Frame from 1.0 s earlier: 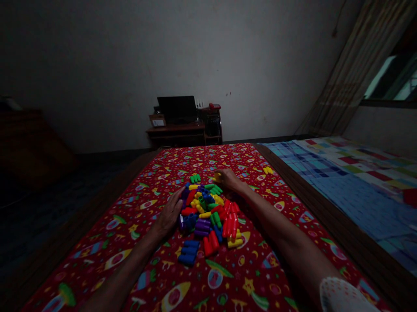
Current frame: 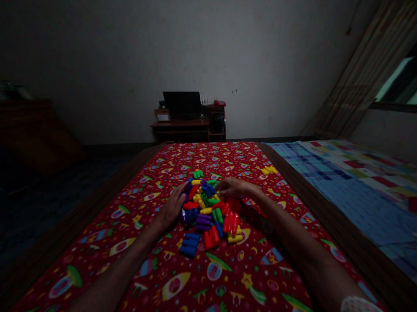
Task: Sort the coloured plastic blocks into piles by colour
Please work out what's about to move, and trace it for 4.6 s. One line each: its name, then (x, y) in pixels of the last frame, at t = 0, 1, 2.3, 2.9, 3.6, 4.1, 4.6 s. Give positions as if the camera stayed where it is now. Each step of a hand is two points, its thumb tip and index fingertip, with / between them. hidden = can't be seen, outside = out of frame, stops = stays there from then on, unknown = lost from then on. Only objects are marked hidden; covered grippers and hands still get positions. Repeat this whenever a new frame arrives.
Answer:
yellow plastic block: (218, 196) (279, 180) hidden hidden hidden hidden hidden
yellow plastic block: hidden (204, 190) (270, 172) (266, 171) (268, 171) (268, 171) hidden
yellow plastic block: hidden hidden (202, 190) (202, 190) (202, 190) (200, 189) (268, 164)

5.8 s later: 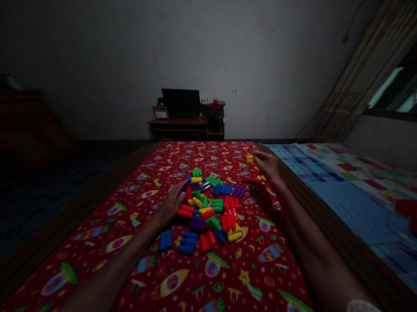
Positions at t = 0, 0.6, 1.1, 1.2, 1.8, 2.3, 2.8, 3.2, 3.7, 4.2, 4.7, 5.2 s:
yellow plastic block: (250, 159) (265, 173) hidden hidden hidden hidden hidden hidden hidden hidden hidden hidden
yellow plastic block: (197, 202) (197, 202) (197, 202) (189, 204) (256, 162) hidden hidden hidden hidden hidden hidden hidden
yellow plastic block: (205, 210) (205, 210) (205, 210) (205, 210) (205, 210) (205, 210) (207, 203) (253, 170) (258, 176) hidden hidden hidden
yellow plastic block: hidden hidden hidden hidden (201, 192) (201, 192) (201, 192) (201, 192) (201, 192) (201, 192) (201, 192) (222, 176)
right hand: (255, 160)/(250, 157) (278, 167)/(274, 167) (197, 207)/(195, 204) (195, 211)/(194, 208) (260, 165)/(259, 165) (248, 167)/(245, 168) (211, 206)/(212, 208) (254, 173)/(253, 172) (281, 172)/(278, 172) (278, 174)/(273, 174) (227, 178)/(224, 180) (228, 181)/(227, 182)

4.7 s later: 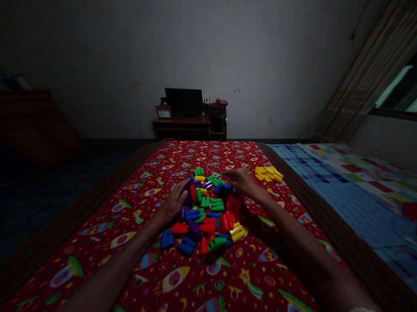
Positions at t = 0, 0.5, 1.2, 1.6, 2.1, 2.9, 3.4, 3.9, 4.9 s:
yellow plastic block: (203, 192) (224, 175) (270, 178) (269, 178) hidden hidden hidden hidden hidden
yellow plastic block: (199, 179) (199, 179) (199, 179) (198, 178) (202, 181) (267, 173) hidden hidden hidden
yellow plastic block: (237, 232) (237, 232) (237, 232) (237, 232) (237, 232) (237, 232) (237, 232) (237, 232) (262, 176)
right hand: (229, 177)/(226, 179) (230, 181)/(229, 181) (272, 176)/(271, 174) (207, 178)/(203, 178) (209, 182)/(205, 181) (269, 176)/(267, 170) (239, 172)/(235, 174) unknown

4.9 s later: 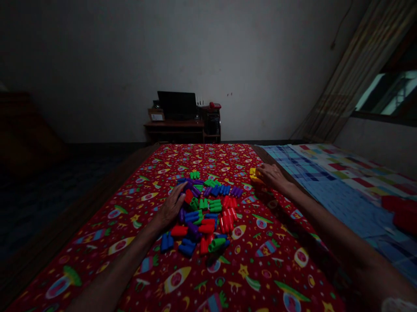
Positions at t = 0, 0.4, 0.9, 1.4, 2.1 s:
left hand: (184, 194)/(187, 183) (184, 193)/(188, 182) (179, 192)/(186, 183) (170, 187)/(175, 178) (177, 189)/(186, 189)
right hand: (260, 176)/(256, 172) (242, 182)/(240, 183) (211, 174)/(206, 178) (185, 185)/(186, 192) (217, 184)/(213, 180)

